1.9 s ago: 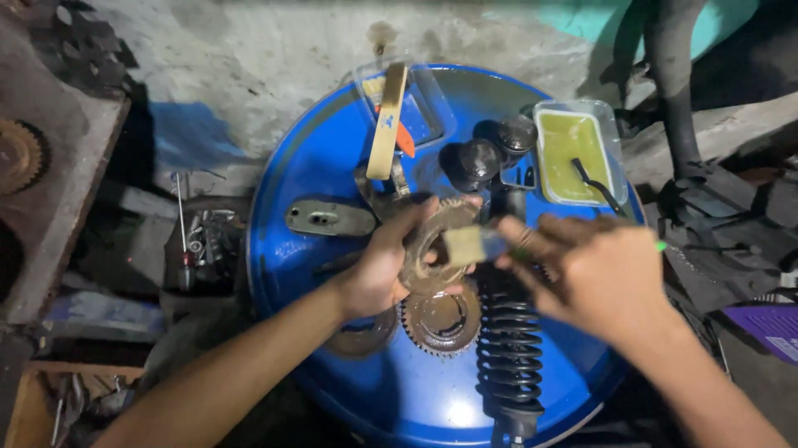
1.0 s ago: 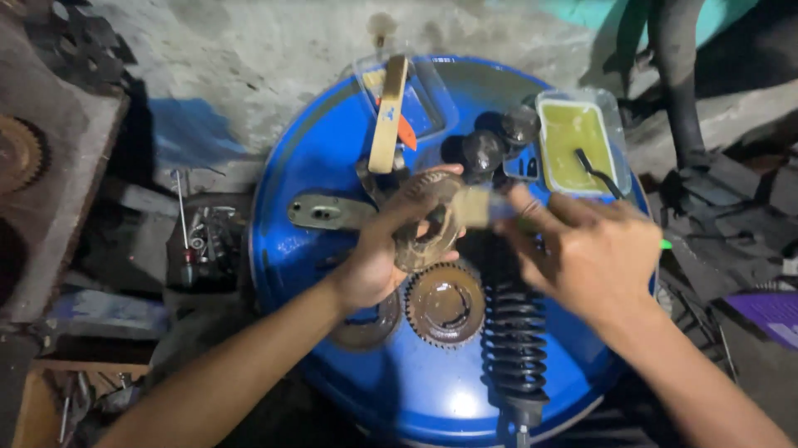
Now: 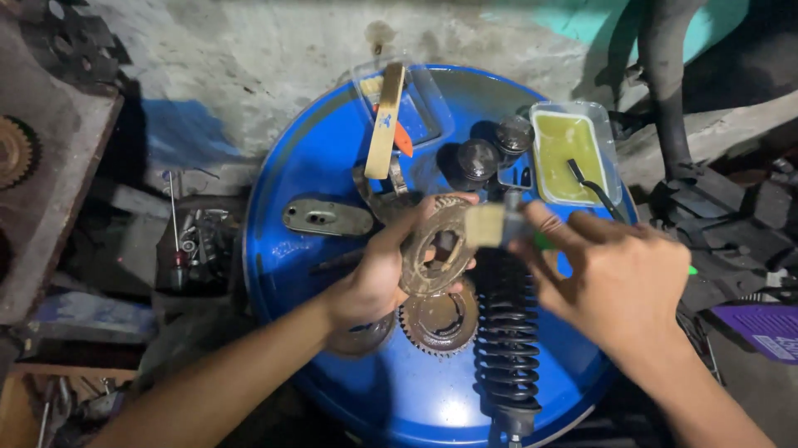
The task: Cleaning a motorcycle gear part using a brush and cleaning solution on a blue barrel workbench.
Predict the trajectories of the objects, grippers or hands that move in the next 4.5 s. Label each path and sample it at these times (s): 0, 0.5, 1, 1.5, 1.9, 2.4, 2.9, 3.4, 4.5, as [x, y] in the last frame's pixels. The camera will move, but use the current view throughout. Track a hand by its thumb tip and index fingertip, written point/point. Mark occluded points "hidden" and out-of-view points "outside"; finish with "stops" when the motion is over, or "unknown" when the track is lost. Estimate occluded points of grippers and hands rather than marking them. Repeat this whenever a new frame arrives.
dirty steel gear: [438, 245] [435, 235] [421, 244] [422, 251] [424, 257] [431, 249] [433, 243] [422, 254] [412, 232]
green-handled paintbrush: [561, 240] [529, 244] [505, 227] [503, 238] [512, 243] [484, 277] [476, 289] [509, 249] [516, 260]
left hand: [428, 199]/[475, 204] [416, 187]/[468, 186] [407, 184]/[459, 187] [417, 194]/[465, 219] [425, 196]/[467, 219] [414, 192]/[468, 223] [408, 189]/[471, 209] [406, 193]/[461, 216] [386, 181]/[449, 189]
right hand: [517, 237]/[527, 209] [502, 231]/[506, 227] [480, 236]/[465, 214] [491, 235]/[458, 226] [492, 245]/[458, 227] [453, 283]/[441, 268] [461, 294]/[435, 280] [507, 248]/[474, 234] [510, 256]/[476, 254]

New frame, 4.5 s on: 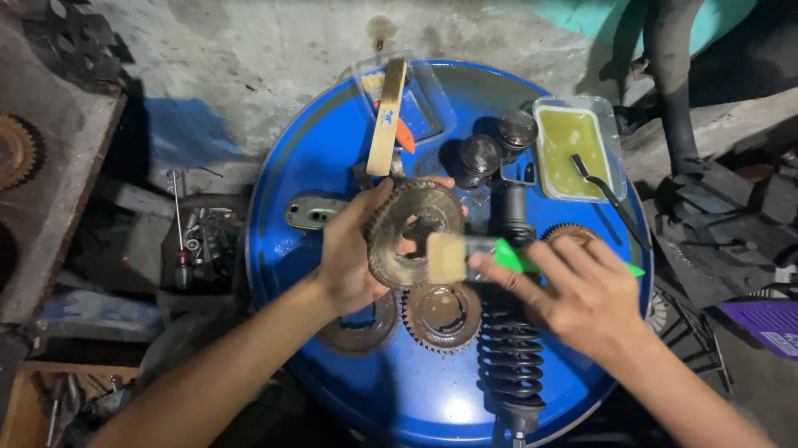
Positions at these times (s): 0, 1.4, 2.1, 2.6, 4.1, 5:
dirty steel gear: [415, 233] [458, 271] [477, 252] [444, 224] [453, 232] [443, 235]
green-handled paintbrush: [521, 260] [572, 211] [532, 282] [467, 325] [511, 279] [563, 252]
left hand: [388, 181]/[452, 189] [464, 259]/[472, 260] [473, 249]/[473, 238] [378, 207]/[449, 185] [411, 214]/[455, 225] [408, 202]/[469, 201]
right hand: [515, 256]/[481, 254] [553, 220]/[561, 225] [507, 254]/[508, 255] [475, 274]/[460, 267] [485, 261]/[483, 241] [536, 249]/[545, 233]

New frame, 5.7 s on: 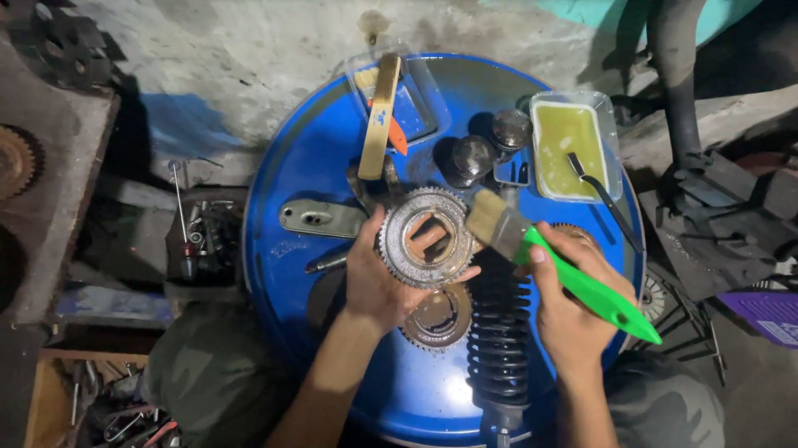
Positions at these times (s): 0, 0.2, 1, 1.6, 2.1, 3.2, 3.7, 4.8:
dirty steel gear: [426, 236] [422, 237] [425, 239] [434, 252] [433, 256] [420, 250] [426, 250] [434, 255]
green-handled paintbrush: [555, 261] [543, 289] [528, 289] [508, 309] [543, 272] [484, 317] [495, 314] [510, 315]
left hand: [378, 206]/[445, 202] [378, 205]/[445, 202] [384, 218]/[436, 225] [405, 225]/[443, 227] [412, 231]/[457, 227] [399, 302]/[396, 230] [402, 302]/[389, 231] [402, 228]/[453, 241]
right hand: [537, 244]/[544, 226] [516, 273]/[509, 273] [509, 272]/[501, 271] [481, 291]/[479, 278] [542, 258]/[541, 241] [456, 306]/[453, 294] [469, 307]/[467, 284] [481, 295]/[484, 281]

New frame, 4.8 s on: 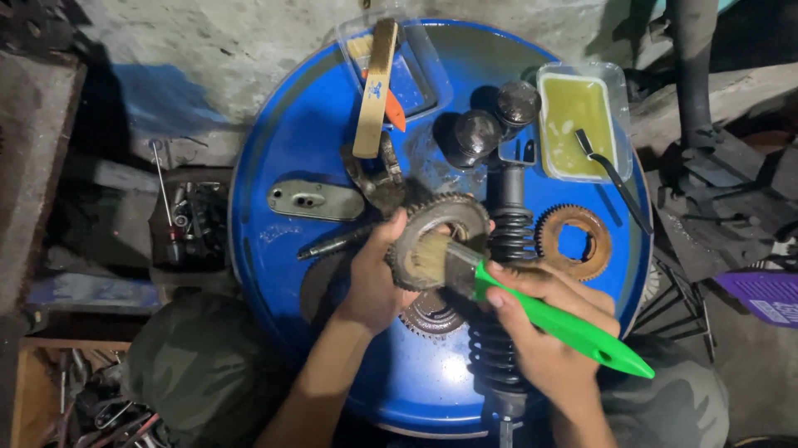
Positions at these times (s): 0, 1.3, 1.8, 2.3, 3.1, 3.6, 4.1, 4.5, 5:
dirty steel gear: [438, 240] [421, 235] [415, 239] [414, 236] [422, 237] [448, 229] [431, 215] [429, 237] [433, 246]
green-handled paintbrush: [521, 305] [673, 244] [630, 241] [610, 247] stops
small black wire brush: [611, 172] [611, 172] [611, 172] [611, 172] [631, 175] [652, 165] [643, 177] [632, 190] [651, 188]
left hand: [403, 211]/[458, 225] [407, 237]/[437, 222] [348, 207]/[416, 186] [350, 206]/[437, 187] [423, 245]/[431, 214] [459, 225]/[449, 222] [450, 202]/[431, 204] [447, 233]/[438, 181] [443, 256]/[457, 214]
right hand: [491, 284]/[494, 269] [673, 220]/[684, 234] [669, 240]/[686, 248] [651, 265]/[664, 284] [652, 199]/[638, 177] [679, 199]/[669, 170] [665, 201]/[645, 187] [661, 216]/[633, 200] [668, 200]/[658, 198]

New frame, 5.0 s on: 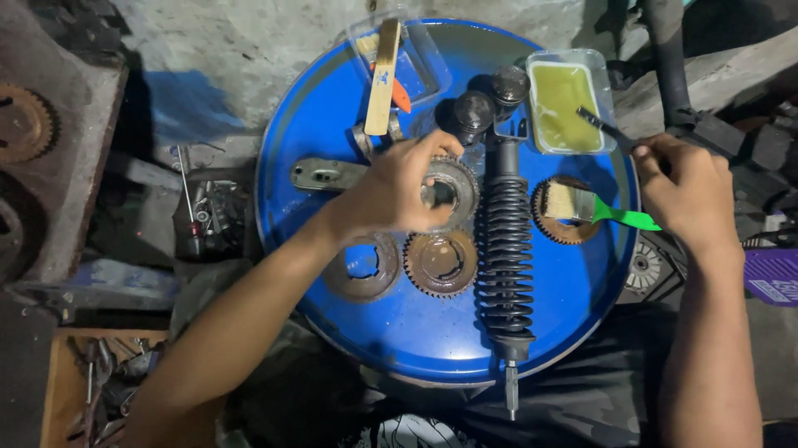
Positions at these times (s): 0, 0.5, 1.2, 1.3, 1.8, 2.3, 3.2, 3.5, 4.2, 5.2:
dirty steel gear: [439, 194] [447, 202] [447, 202] [447, 202] [443, 197] [478, 174] [479, 168] [492, 154] [478, 162] [435, 171]
small black wire brush: [623, 138] [626, 133] [626, 119] [625, 113] [631, 143] [617, 94] [604, 106] [604, 103] [562, 107] [570, 73]
left hand: [448, 204]/[459, 164] [407, 211]/[498, 188] [402, 199]/[490, 177] [408, 209]/[483, 174] [427, 239]/[472, 168] [458, 162]/[478, 168] [494, 203]/[471, 189] [477, 177]/[487, 171] [425, 199]/[463, 176] [430, 167]/[469, 160]
right hand: [642, 154]/[636, 157] [650, 153]/[640, 147] [648, 134]/[644, 128] [648, 136]/[645, 133] [644, 143]/[632, 151] [636, 110]/[621, 122] [629, 122]/[612, 128] [630, 120]/[613, 129] [510, 165]/[559, 149] [583, 85]/[589, 108]

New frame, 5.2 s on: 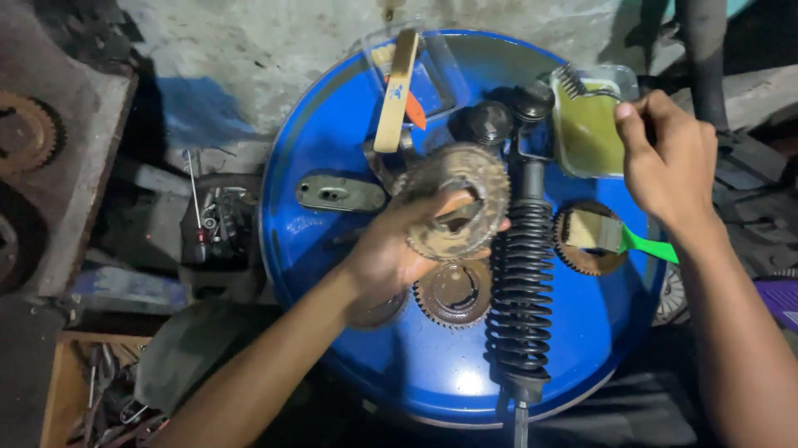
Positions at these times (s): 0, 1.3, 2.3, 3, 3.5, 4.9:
dirty steel gear: [455, 203] [478, 199] [481, 195] [478, 194] [469, 203] [462, 203]
small black wire brush: [608, 95] [536, 182] [530, 157] [502, 196] [501, 195] [500, 189]
left hand: [450, 199]/[492, 189] [446, 159]/[495, 152] [489, 224]/[467, 215] [474, 252]/[505, 145] [471, 255]/[456, 265] [469, 261]/[479, 228]
right hand: [623, 109]/[628, 134] [536, 185]/[531, 197] [534, 153]/[567, 204] [503, 199]/[538, 246] [501, 187]/[534, 240] [501, 182]/[537, 239]

